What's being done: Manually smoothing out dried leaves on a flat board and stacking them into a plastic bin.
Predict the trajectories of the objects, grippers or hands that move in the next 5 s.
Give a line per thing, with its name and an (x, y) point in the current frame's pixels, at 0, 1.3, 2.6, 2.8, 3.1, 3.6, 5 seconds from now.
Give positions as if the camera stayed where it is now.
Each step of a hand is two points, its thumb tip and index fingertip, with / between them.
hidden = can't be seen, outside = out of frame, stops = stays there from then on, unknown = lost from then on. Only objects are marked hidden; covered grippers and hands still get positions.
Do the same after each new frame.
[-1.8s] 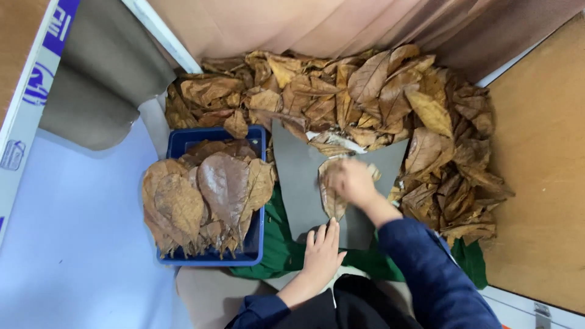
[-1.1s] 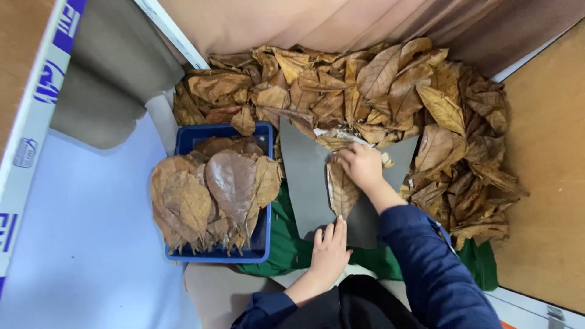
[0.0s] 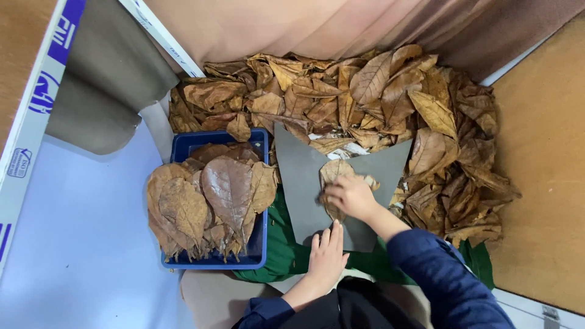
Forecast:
crumpled brown-stained cloth: (347, 190) (358, 171) (369, 217) (368, 217) (360, 220) (351, 218) (374, 213)
tan-brown veined dried leaf: (336, 186) (336, 191) (345, 188) (314, 187) (195, 180) (210, 197) (210, 197)
left hand: (347, 254)/(340, 225) (346, 254)/(340, 224) (335, 201)/(324, 199) (300, 197)/(298, 199) (208, 205)/(204, 208) (360, 164)/(358, 156) (334, 235)/(331, 219)
right hand: (326, 197)/(327, 191) (343, 169)/(336, 167) (371, 213)/(370, 205) (369, 214)/(370, 207) (359, 217)/(359, 209) (342, 222)/(343, 211) (378, 208)/(372, 198)

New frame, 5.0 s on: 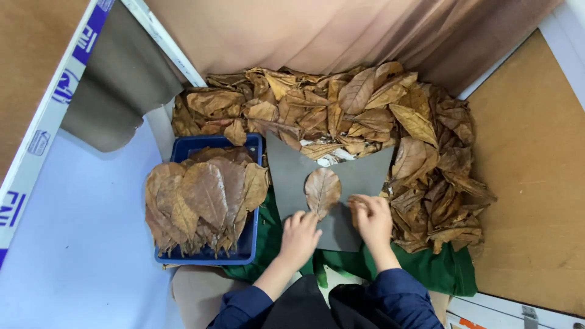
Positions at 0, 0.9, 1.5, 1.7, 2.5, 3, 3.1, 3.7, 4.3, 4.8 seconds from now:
crumpled brown-stained cloth: (357, 211) (338, 174) (340, 178) (336, 168) (371, 214) (357, 190) (354, 183) (344, 169) (340, 170) (338, 167)
left hand: (320, 231)/(318, 217) (329, 245)/(317, 219) (318, 236)/(316, 217) (326, 221)/(320, 212) (304, 215)/(301, 208) (307, 232)/(315, 220) (307, 234)/(314, 223) (313, 244)/(316, 220) (330, 245)/(315, 219) (332, 247)/(316, 221)
right hand: (362, 206)/(356, 197) (318, 174)/(323, 177) (322, 177)/(320, 173) (329, 162)/(332, 156) (371, 205)/(375, 200) (335, 184)/(338, 183) (337, 176)/(339, 172) (330, 162)/(332, 159) (325, 163)/(326, 160) (321, 166)/(324, 162)

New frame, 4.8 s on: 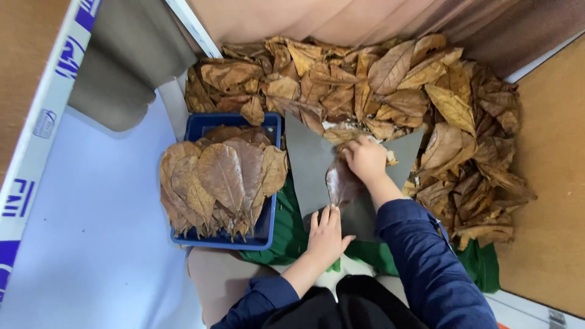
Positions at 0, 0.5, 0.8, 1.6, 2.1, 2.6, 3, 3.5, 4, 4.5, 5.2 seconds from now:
crumpled brown-stained cloth: (364, 153) (368, 173) (372, 176) (365, 213) (354, 212) (388, 221) (386, 217) (418, 218) (391, 214) (369, 199) (346, 189)
small glossy dark brown leaf: (343, 181) (342, 179) (344, 177) (237, 168) (236, 164) (236, 171) stops
pointed yellow dried leaf: (451, 108) (451, 108) (451, 108) (451, 108) (451, 108) (451, 108) (467, 106) (360, 169) (335, 183) (340, 184) (334, 179)
left hand: (353, 237)/(337, 210) (355, 235)/(338, 207) (338, 194)/(326, 185) (224, 174)/(205, 168) (277, 174)/(269, 156) (457, 164)/(449, 142) (455, 108)/(448, 112) (352, 151)/(349, 161) (374, 213)/(368, 204) (348, 226)/(348, 228) (337, 224)/(342, 224)
right hand: (346, 151)/(349, 147) (352, 170)/(356, 168) (369, 167)/(372, 164) (362, 210)/(362, 202) (345, 213)/(346, 205) (350, 217)/(352, 215) (353, 209)/(357, 212) (426, 217)/(419, 205) (391, 208)/(393, 201) (364, 197)/(365, 189) (336, 195)/(334, 188)

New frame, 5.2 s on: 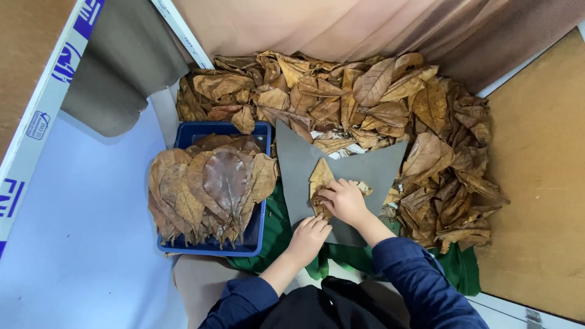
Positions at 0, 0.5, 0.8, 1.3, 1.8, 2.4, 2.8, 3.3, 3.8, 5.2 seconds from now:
crumpled brown-stained cloth: (333, 196) (340, 191) (342, 166) (345, 174) (379, 198) (384, 211) (341, 208) (351, 176) (351, 161) (339, 196)
pointed yellow dried leaf: (321, 186) (322, 184) (323, 189) (324, 186) (326, 184) (331, 193) (332, 188) (327, 190) (328, 189) (325, 182)
left hand: (324, 229)/(329, 229) (323, 239)/(333, 222) (327, 240)/(332, 222) (326, 236)/(334, 218) (333, 216)/(329, 209) (313, 216)/(313, 199) (327, 239)/(325, 220) (335, 243)/(324, 216) stops
right hand: (323, 201)/(321, 194) (325, 198)/(321, 194) (323, 167)/(325, 159) (325, 175)/(326, 170) (376, 191)/(378, 185) (383, 202)/(388, 196) (336, 206)/(333, 200) (337, 174)/(332, 170) (333, 157)/(338, 154) (325, 202)/(324, 196)

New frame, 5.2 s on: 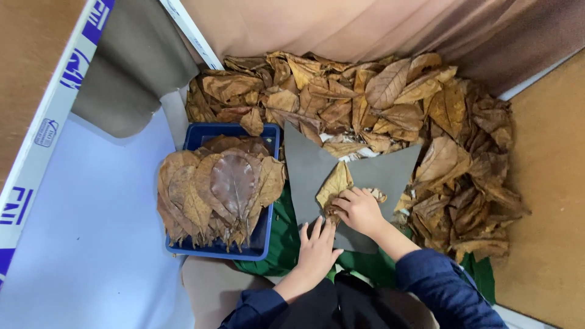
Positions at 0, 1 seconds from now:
crumpled brown-stained cloth: (349, 203) (358, 224)
pointed yellow dried leaf: (335, 187) (301, 197)
left hand: (342, 250)/(333, 222) (284, 200)/(281, 205)
right hand: (335, 209)/(333, 202) (358, 225)/(356, 214)

